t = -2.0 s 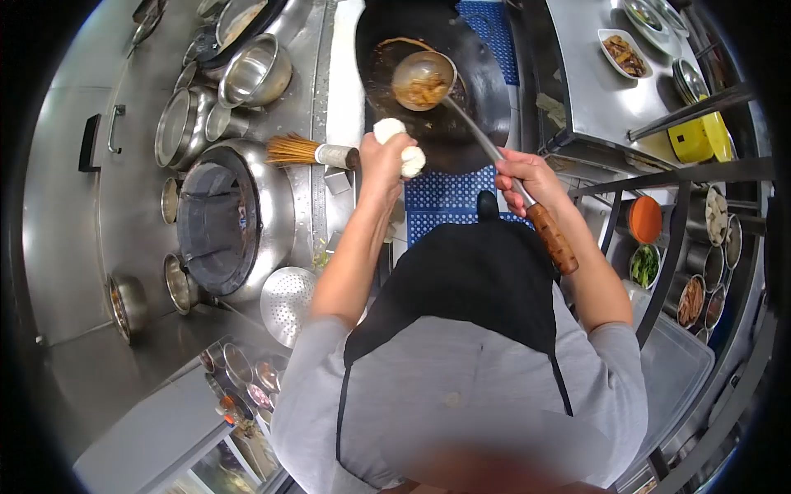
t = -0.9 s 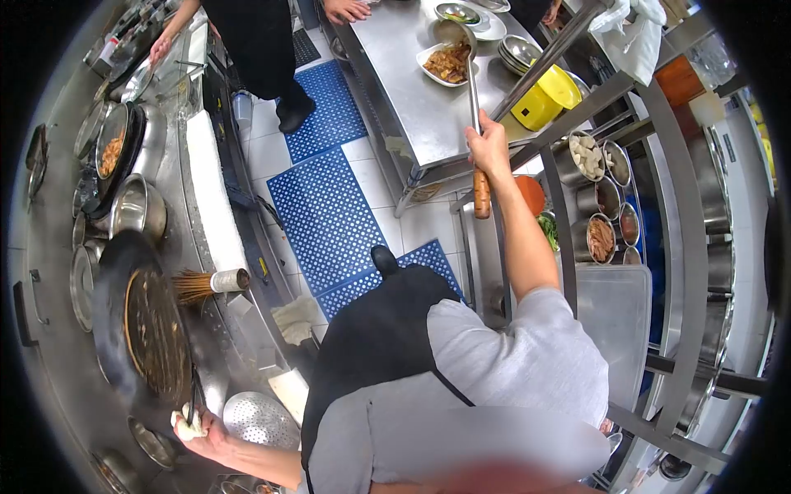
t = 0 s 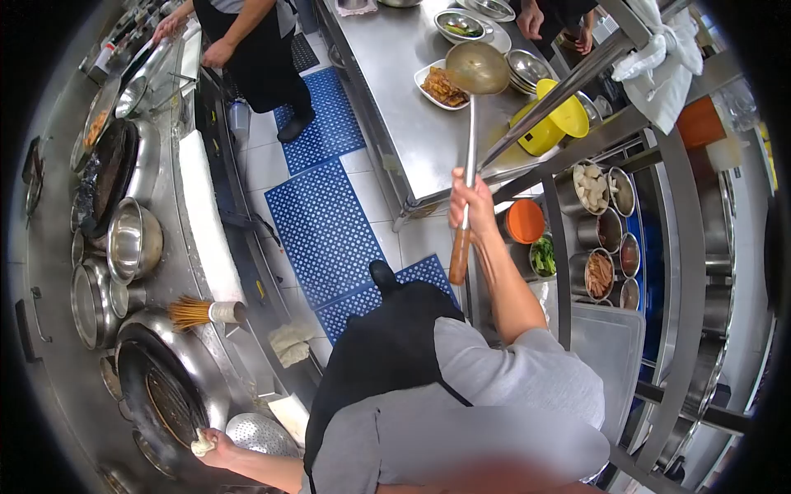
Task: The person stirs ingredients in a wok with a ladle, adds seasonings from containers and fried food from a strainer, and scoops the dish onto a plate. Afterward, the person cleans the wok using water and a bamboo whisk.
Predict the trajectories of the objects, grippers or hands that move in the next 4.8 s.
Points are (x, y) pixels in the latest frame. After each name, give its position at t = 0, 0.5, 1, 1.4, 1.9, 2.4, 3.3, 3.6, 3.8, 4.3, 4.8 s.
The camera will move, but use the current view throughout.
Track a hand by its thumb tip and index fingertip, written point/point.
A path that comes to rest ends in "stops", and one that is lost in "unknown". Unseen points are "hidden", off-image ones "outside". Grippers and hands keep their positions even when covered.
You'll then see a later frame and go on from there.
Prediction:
large black wok: (161, 401) (171, 416) (166, 416) (161, 405) (161, 396) stops
steel ladle with wooden handle: (471, 148) (180, 258) (164, 388) (116, 386) (103, 383) (96, 383) (80, 319) (87, 336) (119, 362) (110, 358) (79, 319)
white cloth: (203, 442) (222, 430) (202, 428) (192, 406) (288, 450) (355, 427) (344, 455) (341, 464) (344, 468) (353, 464) (259, 472)
perforated steel strainer: (260, 437) (260, 437) (260, 437) (260, 437) (260, 437) (260, 437) (260, 437) (260, 437) (260, 437) (258, 457) (184, 448)
left hand: (191, 445)/(190, 435) (211, 439)/(208, 430) (194, 431)/(193, 428) (184, 407)/(184, 406) (276, 458)/(281, 445) (345, 425)/(347, 426) (341, 448)/(341, 452) (335, 460)/(335, 455) (336, 472)/(333, 459) (350, 475)/(340, 461) (255, 482)/(248, 470)
right hand: (452, 183)/(453, 174) (230, 306)/(218, 288) (214, 381)/(221, 367) (143, 382)/(143, 378) (104, 391)/(102, 390) (97, 385)/(97, 383) (78, 315)/(79, 317) (77, 319)/(78, 325) (106, 339)/(119, 354) (127, 349)/(122, 342) (76, 313)/(77, 311)

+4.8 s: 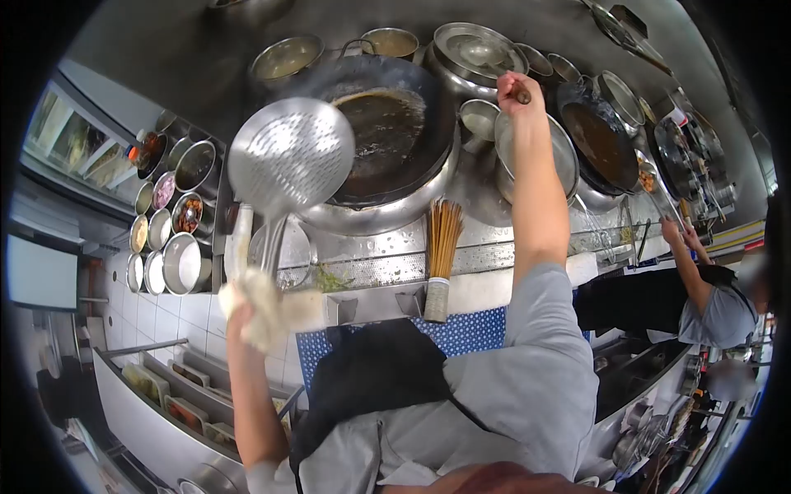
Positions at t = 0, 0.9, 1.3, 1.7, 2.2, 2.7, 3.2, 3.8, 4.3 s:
steel ladle with wooden handle: (501, 72) (438, 129) (494, 69) (476, 71) (388, 211) (370, 196) (352, 204) (346, 202) (322, 208)
white cloth: (255, 309) (271, 246) (236, 370) (208, 337) (351, 185) (313, 199) (293, 204) (311, 190) (285, 210)
perforated steel strainer: (290, 154) (287, 130) (241, 236) (274, 264) stops
bamboo whisk: (441, 257) (441, 257) (441, 257) (441, 257) (441, 257) (441, 257) (441, 257) (443, 257) (411, 163)
left hand: (244, 308)/(253, 277) (279, 250)/(269, 227) (230, 371)/(237, 350) (212, 338)/(208, 325) (335, 166)/(369, 177) (305, 191)/(343, 197) (292, 200)/(325, 202) (301, 181)/(342, 185) (273, 205)/(304, 204)
right hand: (509, 71)/(512, 76) (450, 188)/(454, 160) (489, 88)/(489, 91) (501, 75)/(496, 77) (393, 260)/(379, 268) (430, 285)/(426, 280) (455, 310)/(444, 310) (427, 303)/(450, 288) (417, 223)/(436, 187)

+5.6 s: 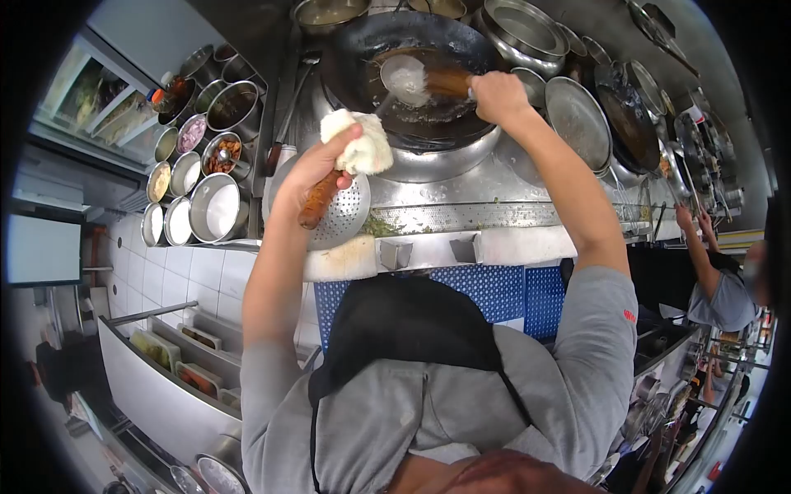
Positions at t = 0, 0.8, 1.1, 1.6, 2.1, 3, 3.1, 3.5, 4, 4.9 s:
steel ladle with wooden handle: (376, 117) (372, 122) (386, 121) (395, 120) (407, 136) (351, 108) (332, 99) (331, 110) (301, 121) (312, 105)
white cloth: (358, 141) (358, 143) (359, 144) (372, 155) (367, 146) (305, 180) (301, 179) (300, 177) (269, 193) (281, 184)
bamboo whisk: (450, 83) (419, 94) (438, 92) (438, 98) (444, 81) (476, 85) (461, 124) (488, 73) (466, 72) (441, 72)
left hand: (359, 127)/(371, 141) (342, 124)/(370, 134) (354, 128)/(367, 145) (385, 142)/(382, 151) (359, 125)/(383, 145) (310, 190)/(295, 171) (309, 190)/(293, 171) (301, 190)/(287, 170) (270, 193)/(257, 182) (287, 195)/(277, 175)
right hand: (480, 102)/(477, 95) (450, 102)/(449, 93) (469, 100)/(465, 90) (471, 114)/(469, 102) (473, 114)/(473, 105) (494, 100)/(493, 96) (489, 130)/(490, 125) (517, 104)/(523, 93) (496, 106)/(500, 98) (489, 133)/(500, 107)

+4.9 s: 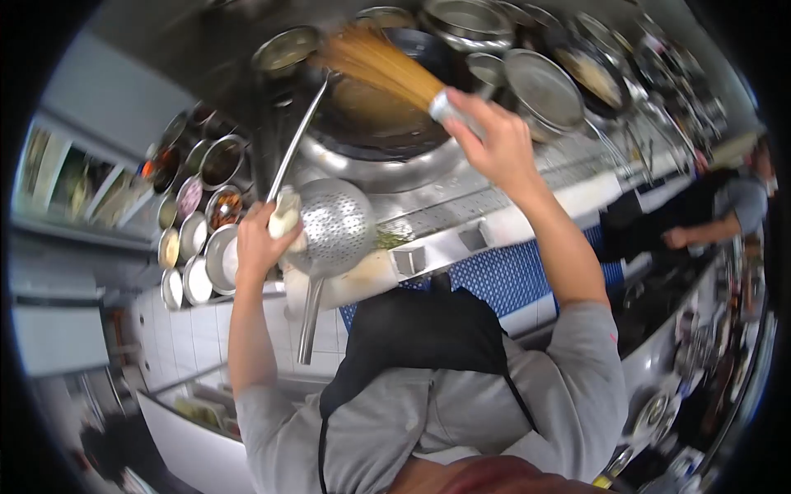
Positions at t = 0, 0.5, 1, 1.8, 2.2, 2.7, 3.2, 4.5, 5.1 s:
steel ladle with wooden handle: (298, 136) (449, 155) (500, 184) (498, 202) stops
white cloth: (287, 219) (438, 225) (518, 218) (333, 268) (314, 277) (307, 315) (307, 312) (321, 295) (334, 311)
bamboo whisk: (402, 79) (495, 164) (569, 261) (345, 87) (357, 75) (337, 91) (398, 63) (363, 79) (352, 117)
left hand: (295, 227)/(281, 211) (440, 229)/(445, 209) (525, 221)/(508, 208) (333, 260)/(333, 250) (318, 273)/(315, 264) (322, 319)/(305, 311) (316, 317)/(303, 312) (331, 291)/(320, 281) (343, 307)/(331, 299)
right hand: (458, 119)/(461, 93) (523, 207)/(498, 202) (572, 308)/(553, 290) (362, 100)/(364, 90) (360, 94)/(364, 82) (348, 103)/(353, 91) (416, 71)/(413, 60) (383, 90)/(384, 80) (384, 127)/(376, 107)

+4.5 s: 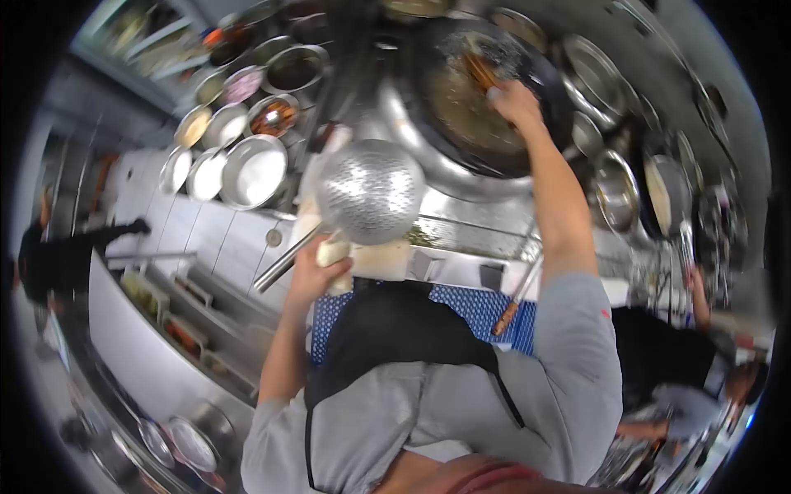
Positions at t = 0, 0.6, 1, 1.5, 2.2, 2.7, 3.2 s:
white cloth: (334, 262) (338, 282) (340, 275) (334, 268) (436, 194) (487, 169) (450, 159)
bamboo whisk: (483, 77) (456, 107) (499, 77) (496, 78) (494, 84) (546, 90) (528, 130)
left hand: (347, 264)/(339, 247) (350, 284)/(340, 268) (353, 275)/(343, 261) (351, 266)/(346, 258) (427, 163)/(440, 174) (494, 152)/(493, 155) (457, 142)/(460, 146)
right hand: (496, 100)/(501, 89) (482, 137)/(484, 112) (500, 98)/(509, 93) (506, 100)/(510, 94) (497, 113)/(500, 104) (549, 118)/(553, 107) (535, 164)/(542, 138)

